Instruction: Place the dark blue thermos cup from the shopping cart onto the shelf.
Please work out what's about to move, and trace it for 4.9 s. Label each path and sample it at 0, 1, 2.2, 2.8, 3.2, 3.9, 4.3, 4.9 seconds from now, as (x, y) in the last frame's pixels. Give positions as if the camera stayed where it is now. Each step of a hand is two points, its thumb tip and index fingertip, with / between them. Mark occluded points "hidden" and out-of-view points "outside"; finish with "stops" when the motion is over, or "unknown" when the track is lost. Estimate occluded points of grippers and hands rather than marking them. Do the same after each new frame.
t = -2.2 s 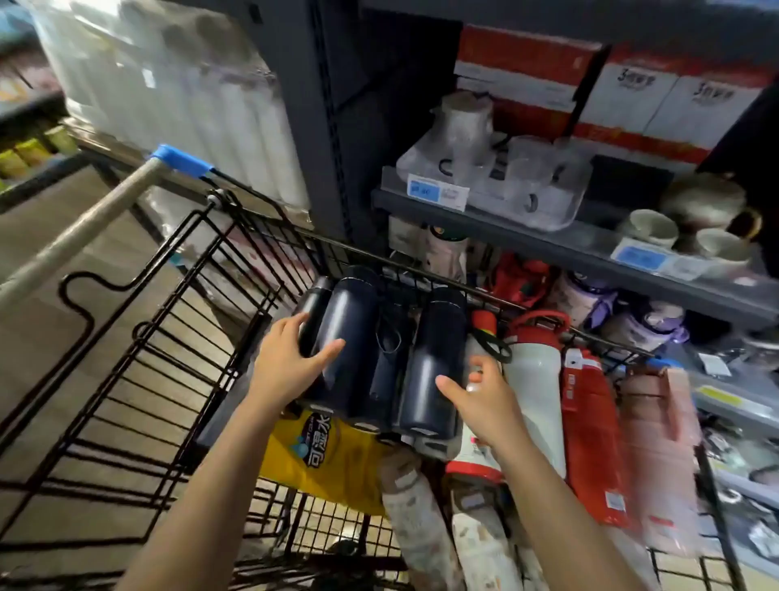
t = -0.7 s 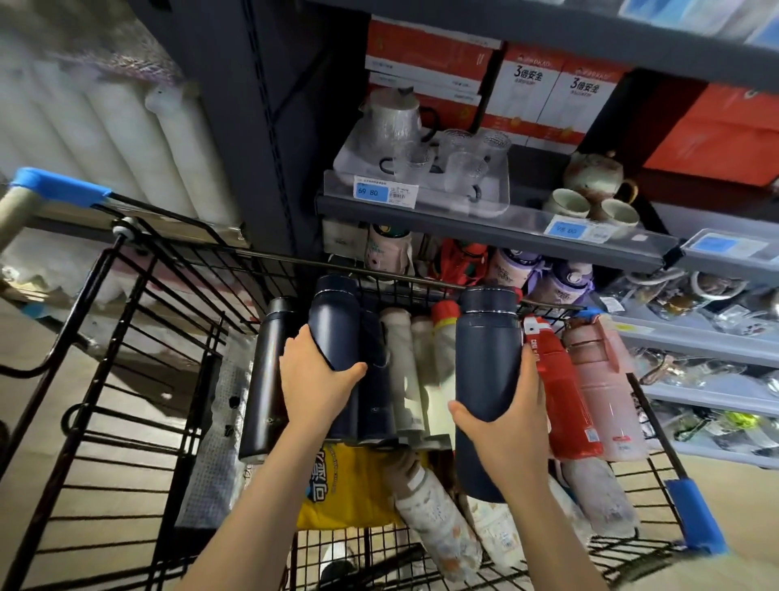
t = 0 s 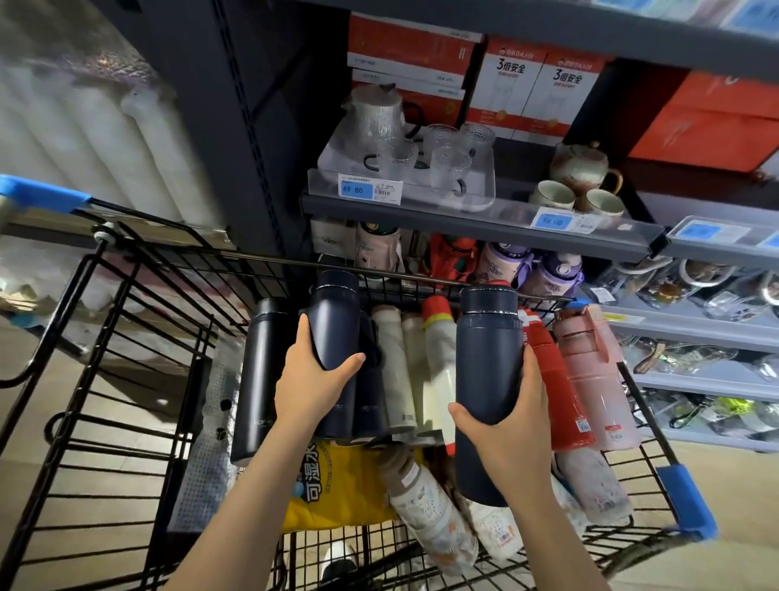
dark blue thermos: (333, 351) outside hidden hidden hidden hidden outside outside
dark blue thermos: (489, 390) outside hidden hidden outside outside outside outside
left hand: (363, 352)/(300, 312) outside unknown
right hand: (450, 405)/(521, 342) outside unknown

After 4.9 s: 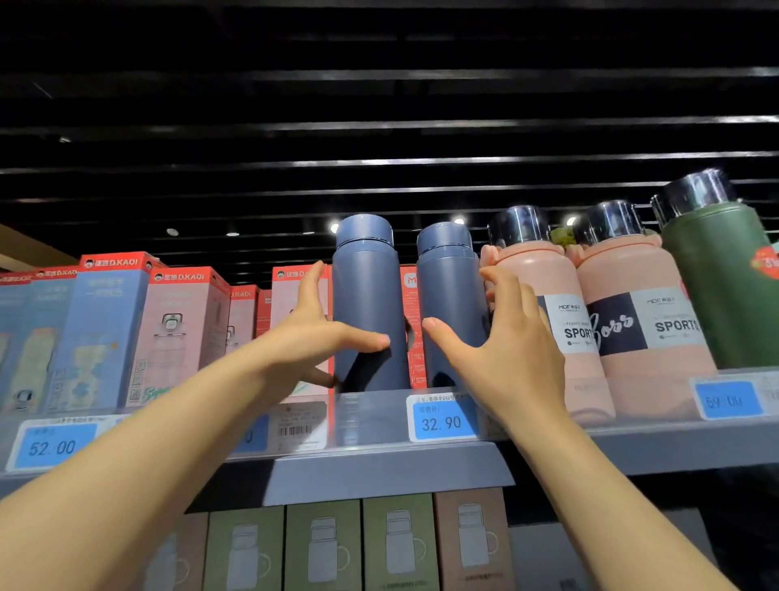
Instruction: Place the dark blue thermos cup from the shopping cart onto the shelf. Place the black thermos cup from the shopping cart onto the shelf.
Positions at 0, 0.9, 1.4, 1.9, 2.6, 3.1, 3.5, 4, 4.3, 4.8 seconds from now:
dark blue thermos: (369, 319) (375, 303) stops
dark blue thermos: (453, 317) (450, 293) stops
left hand: (392, 341)/(333, 257) (396, 335)/(349, 256) (126, 469)/(111, 463) unknown
right hand: (428, 318)/(478, 268) (446, 315)/(470, 279) (186, 474)/(225, 414) unknown

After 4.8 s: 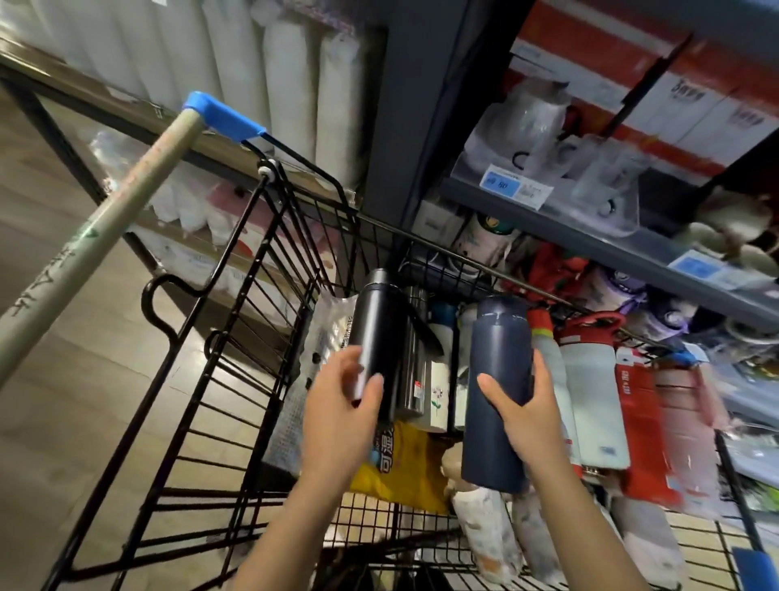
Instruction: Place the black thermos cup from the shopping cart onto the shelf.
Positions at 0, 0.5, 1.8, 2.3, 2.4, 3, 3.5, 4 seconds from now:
dark blue thermos: (498, 390) (523, 461) outside hidden hidden hidden hidden hidden
black thermos: (376, 338) (369, 344) (509, 384) outside outside hidden hidden hidden
left hand: (379, 375)/(371, 349) (405, 356)/(356, 319) (643, 499)/(567, 379) unknown
right hand: (481, 375)/(530, 342) (505, 455)/(549, 399) outside unknown

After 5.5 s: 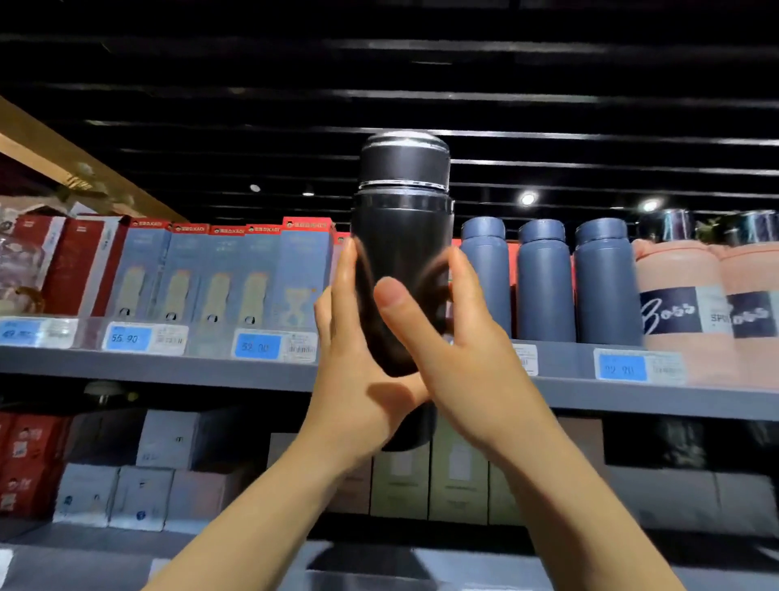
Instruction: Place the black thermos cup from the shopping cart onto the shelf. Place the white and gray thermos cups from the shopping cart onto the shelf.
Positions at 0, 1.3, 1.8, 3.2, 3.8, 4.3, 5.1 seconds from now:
black thermos: (403, 280) (412, 272) (418, 279) (384, 287) stops
left hand: (456, 365)/(360, 233) (352, 406)/(339, 366) (341, 404)/(338, 366) outside unknown
right hand: (382, 292)/(394, 257) (376, 282)/(428, 266) (380, 291)/(442, 272) (30, 546)/(46, 522) unknown

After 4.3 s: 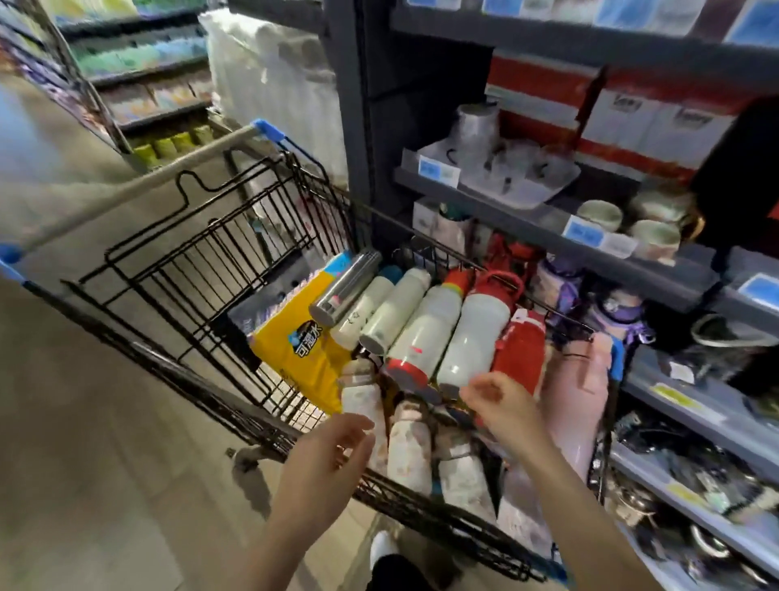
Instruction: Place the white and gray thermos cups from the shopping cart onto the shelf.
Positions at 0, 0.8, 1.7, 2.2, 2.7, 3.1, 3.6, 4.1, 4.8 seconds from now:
slim white thermos with red cap and yellow ring: (427, 331) (436, 318) (351, 315) (337, 312) (405, 285) (597, 371) hidden hidden hidden
wide white thermos with red loop-handle lid: (476, 338) (476, 338) (474, 328) (477, 327) (518, 342) outside hidden hidden hidden
left hand: (374, 438)/(378, 432) (459, 332)/(425, 299) (357, 322)/(350, 284) (344, 330)/(331, 274) (412, 326)/(392, 248) (628, 460)/(588, 316) unknown
right hand: (460, 389)/(467, 385) (478, 412)/(484, 404) (431, 330)/(493, 309) (442, 333)/(499, 310) (474, 333)/(571, 318) (731, 496)/outside unknown

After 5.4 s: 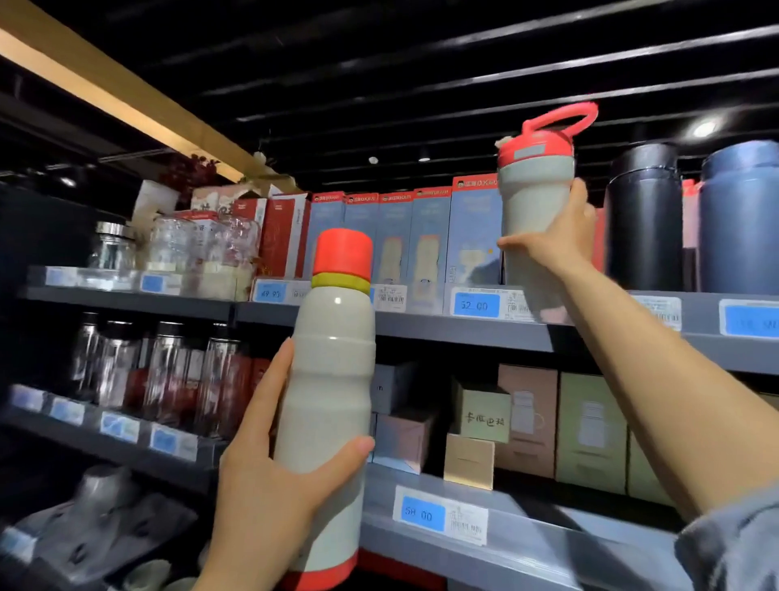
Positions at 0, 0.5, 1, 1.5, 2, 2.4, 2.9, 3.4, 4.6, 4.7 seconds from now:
slim white thermos with red cap and yellow ring: (326, 408) (334, 404) (333, 388) (319, 397) (285, 385) (346, 278) (438, 150) (454, 224) (384, 239) (384, 239)
wide white thermos with red loop-handle lid: (537, 219) (555, 235) (543, 240) (550, 240) (549, 228) stops
left hand: (370, 459)/(292, 336) (376, 463)/(305, 349) (394, 458)/(304, 347) (364, 461)/(295, 347) (339, 446)/(263, 336) (410, 340)/(335, 248) (370, 320)/(328, 247) (373, 352)/(360, 312) (353, 330)/(364, 315) (350, 336)/(363, 317)
right hand: (497, 240)/(570, 187) (503, 261)/(569, 235) (504, 267)/(568, 236) (512, 267)/(573, 235) (488, 248)/(531, 197) (328, 309)/(361, 234) (414, 147)/(455, 131) (422, 227)/(473, 201) (376, 296)/(379, 225) (375, 323)/(378, 253)

